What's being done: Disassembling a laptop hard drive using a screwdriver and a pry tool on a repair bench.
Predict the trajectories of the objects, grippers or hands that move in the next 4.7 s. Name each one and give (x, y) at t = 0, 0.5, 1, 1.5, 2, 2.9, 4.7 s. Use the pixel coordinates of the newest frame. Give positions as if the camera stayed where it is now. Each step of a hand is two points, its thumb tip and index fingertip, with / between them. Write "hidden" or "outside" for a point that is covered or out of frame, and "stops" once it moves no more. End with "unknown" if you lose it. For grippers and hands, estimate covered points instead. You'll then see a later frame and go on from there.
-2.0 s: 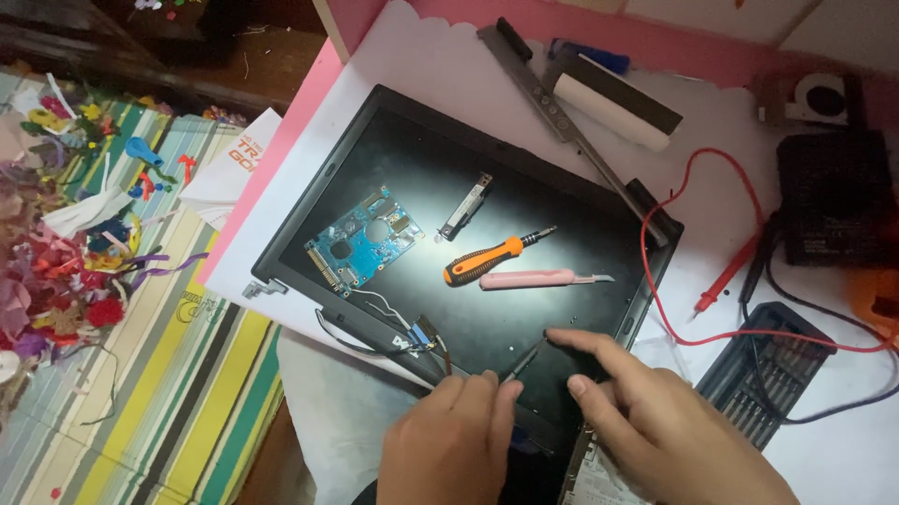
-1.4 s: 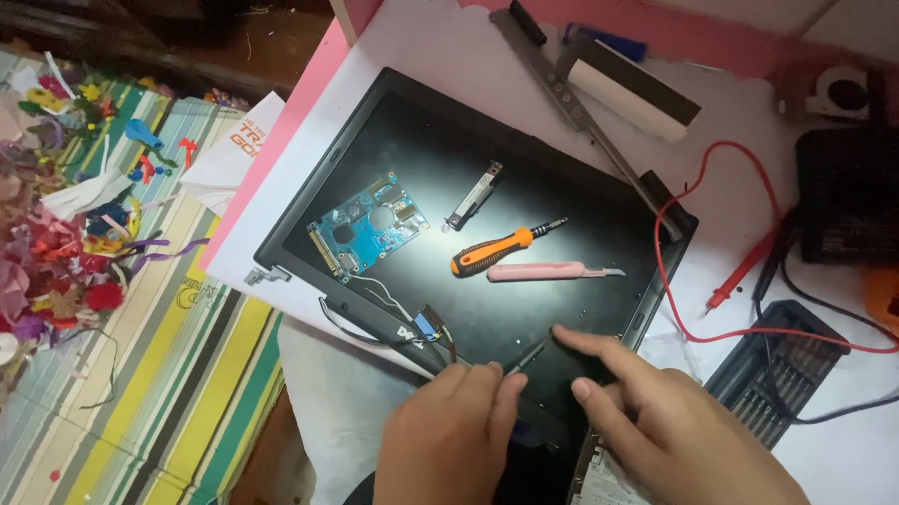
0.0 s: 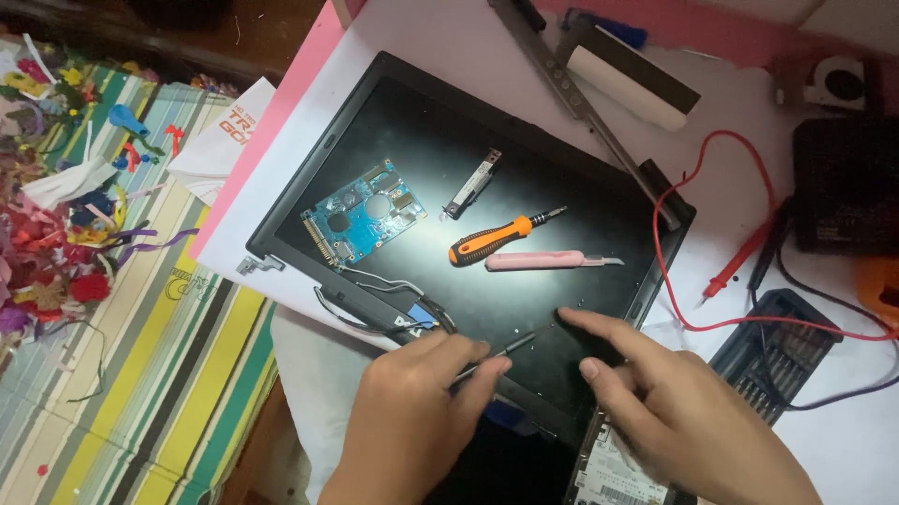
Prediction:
slim gray precision screwdriver: (492, 358) (492, 356) (493, 362) (489, 362) (499, 383) (594, 430) hidden
laptop hard drive with white label: (615, 471) (615, 471) (615, 471) (615, 471) (608, 450) (660, 422) (678, 381)
left hand: (501, 362)/(484, 362) (504, 362)/(485, 361) (506, 366)/(487, 365) (502, 365)/(486, 361) (505, 394)/(495, 382) (582, 439)/(597, 420) unknown
right hand: (589, 369)/(558, 320) (588, 367)/(553, 331) (583, 360)/(549, 335) (580, 361)/(546, 344) (606, 373)/(564, 366) (677, 385)/(641, 366) (687, 419)/(672, 374)

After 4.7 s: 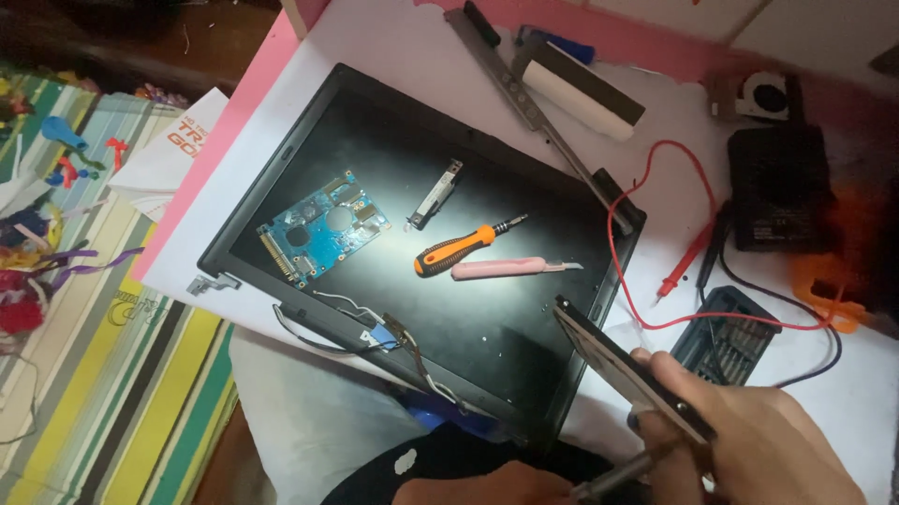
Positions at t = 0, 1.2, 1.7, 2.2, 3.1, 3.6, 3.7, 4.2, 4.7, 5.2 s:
slim gray precision screwdriver: hidden hidden hidden hidden (497, 348) (513, 340) (511, 344) (508, 384) (519, 403) (479, 361)
laptop hard drive with white label: (634, 376) (696, 392) (698, 367) (721, 335) (640, 366) (635, 370) (635, 372) (601, 408) stops
right hand: (643, 411)/(628, 370) (727, 426)/(714, 371) (721, 391)/(780, 344) (732, 398)/(740, 353) (671, 333)/(641, 311) (652, 343)/(625, 317) (662, 337)/(628, 319) (589, 374)/(572, 351) (592, 375)/(572, 372) (610, 362)/(590, 353)

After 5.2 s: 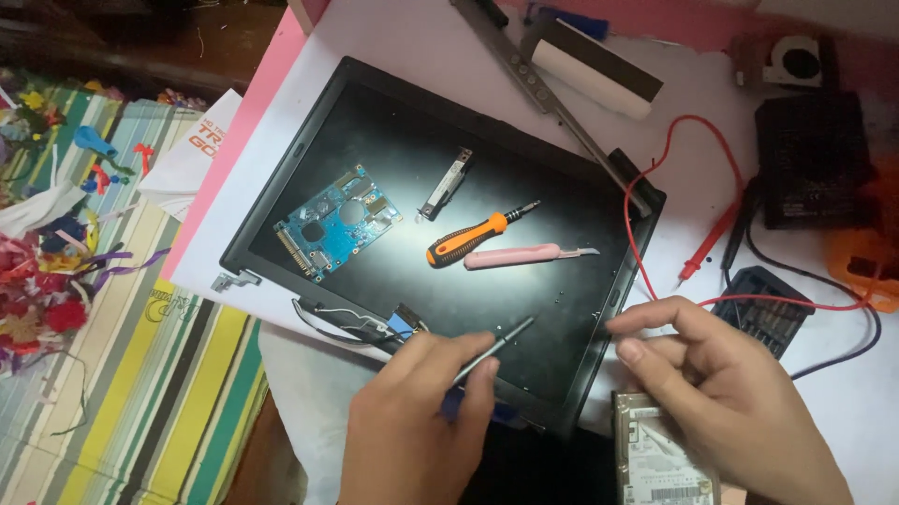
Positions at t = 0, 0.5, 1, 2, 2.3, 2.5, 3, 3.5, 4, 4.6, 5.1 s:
slim gray precision screwdriver: (490, 351) (509, 335) (504, 327) (495, 335) (501, 333) (498, 332) (496, 329) (487, 330) (488, 326) (478, 340) (482, 361)
laptop hard drive with white label: (663, 456) (663, 456) (663, 456) (663, 456) (663, 456) (663, 456) (663, 456) (663, 456) (663, 456) (663, 456) (660, 345)
left hand: (488, 365)/(492, 339) (501, 350)/(510, 326) (494, 341)/(502, 321) (484, 349)/(496, 328) (488, 348)/(498, 327) (488, 349)/(497, 328) (487, 345)/(496, 325) (481, 340)/(486, 324) (479, 339)/(482, 325) (466, 352)/(474, 333) (462, 372)/(482, 360)
right hand: (625, 349)/(605, 341) (579, 316)/(594, 334) (562, 299)/(584, 321) (562, 295)/(588, 323) (567, 297)/(585, 322) (559, 288)/(589, 314) (547, 290)/(582, 316) (543, 291)/(579, 319) (543, 292)/(577, 320) (570, 258)/(604, 310) (706, 281)/(682, 292)

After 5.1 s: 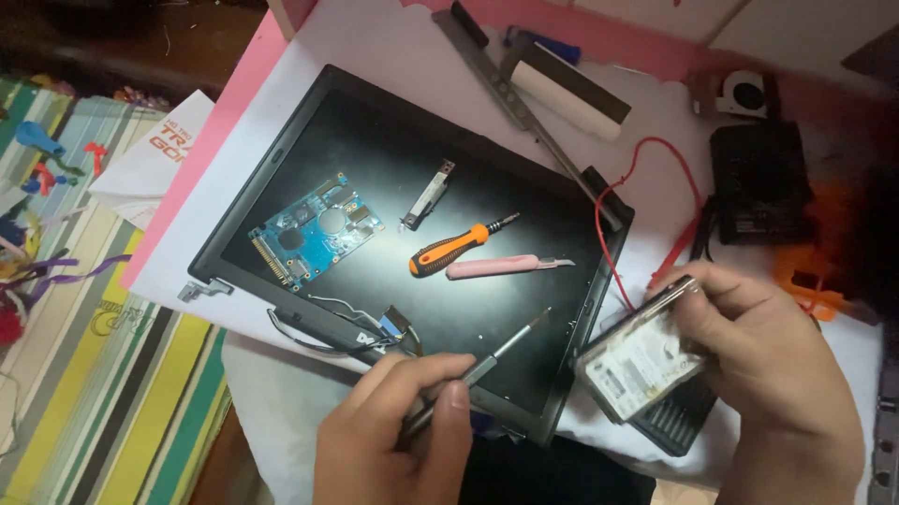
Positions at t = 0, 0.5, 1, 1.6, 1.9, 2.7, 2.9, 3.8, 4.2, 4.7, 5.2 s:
slim gray precision screwdriver: (478, 372) (487, 367) (511, 385) (509, 381) (506, 381) (503, 382) (503, 389) (511, 392) (543, 389) (538, 428) (545, 431)
laptop hard drive with white label: (645, 353) (664, 338) (672, 351) (665, 354) (665, 352) (657, 362) (663, 378) (657, 388) (682, 393) (663, 407) (673, 411)
left hand: (458, 383)/(476, 370) (471, 383)/(486, 368) (496, 403)/(506, 378) (493, 400)/(499, 374) (488, 402)/(500, 379) (484, 402)/(497, 379) (479, 401)/(503, 376) (521, 415)/(506, 349) (550, 424)/(542, 449) (553, 443)/(525, 465) (535, 449)/(535, 451)
right hand: (679, 294)/(657, 304) (666, 329)/(641, 269) (637, 341)/(657, 315) (626, 342)/(649, 316) (625, 338)/(658, 315) (612, 341)/(643, 317) (609, 350)/(640, 322) (613, 367)/(633, 338) (638, 378)/(650, 347) (691, 445)/(666, 382) (719, 449)/(678, 406)

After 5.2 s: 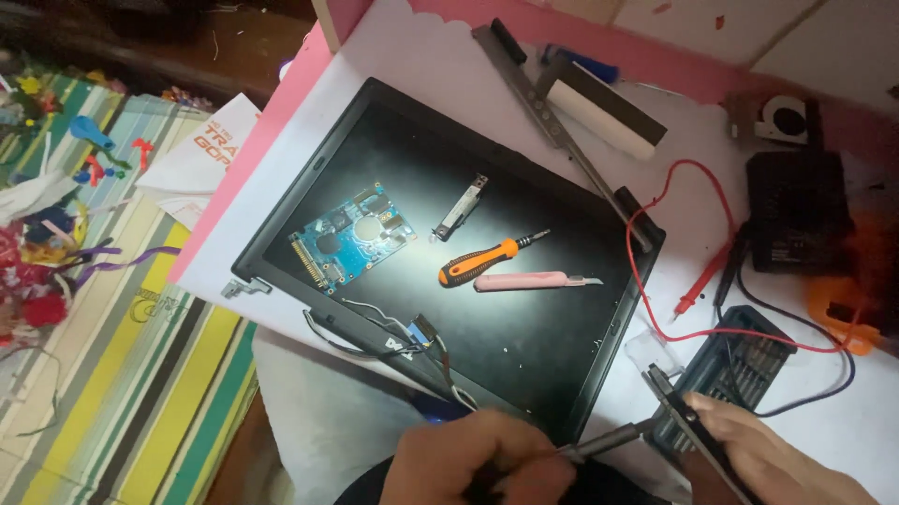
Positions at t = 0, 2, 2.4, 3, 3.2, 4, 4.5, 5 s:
slim gray precision screwdriver: (573, 453) (597, 421) (612, 455) (538, 398) (557, 369) (560, 362) (551, 360) (529, 359)
laptop hard drive with white label: (698, 439) (761, 408) (702, 459) (820, 385) (769, 378) (740, 383) (720, 407) (633, 393)
left hand: (562, 470)/(563, 473) (558, 424)/(584, 440) (613, 454)/outside (532, 421)/(528, 405) (545, 393)/(551, 371) (553, 382)/(553, 355) (545, 378)/(546, 352) (523, 379)/(522, 350)
right hand: (745, 480)/(702, 433) (713, 489)/(728, 407) outside/(722, 464) (784, 381)/(821, 364) (814, 388)/(811, 366) (777, 347)/(734, 366) (689, 351)/(683, 379) (607, 345)/(603, 334)

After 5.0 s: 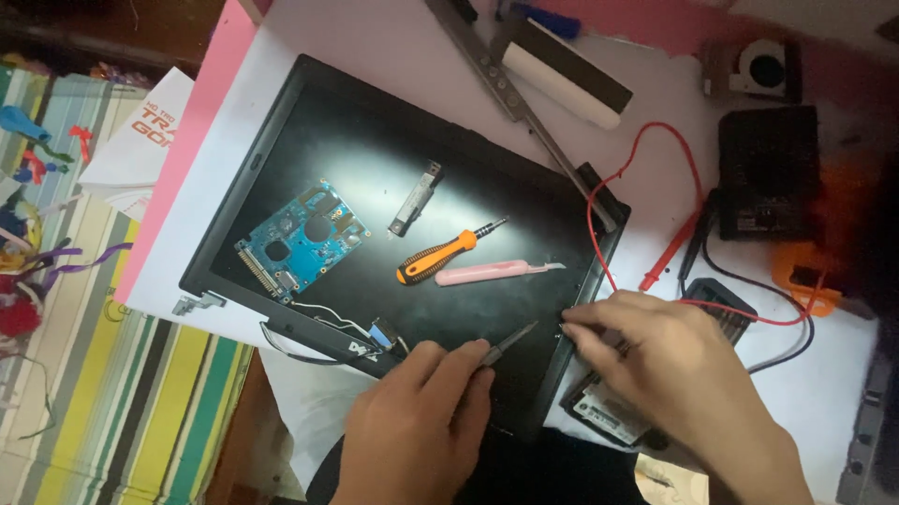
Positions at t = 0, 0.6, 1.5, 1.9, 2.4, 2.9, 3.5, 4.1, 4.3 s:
slim gray precision screwdriver: (492, 356) (480, 358) (449, 334) (444, 336) (439, 349) (457, 371) (565, 451) (586, 452) (596, 456)
left hand: (485, 377)/(485, 347) (476, 377)/(474, 345) (442, 348)/(447, 329) (434, 357)/(438, 336) (431, 367)/(436, 347) (451, 391)/(452, 363) (547, 459)/(533, 473) (560, 455)/(593, 453) (564, 458)/(600, 439)
right hand: (570, 334)/(567, 322) (577, 323)/(583, 335) (528, 351)/(526, 345) (536, 364)/(557, 368) (555, 372)/(550, 362) (536, 381)/(553, 379) (728, 404)/(717, 393) (703, 421)/(695, 413) (705, 426)/(711, 409)

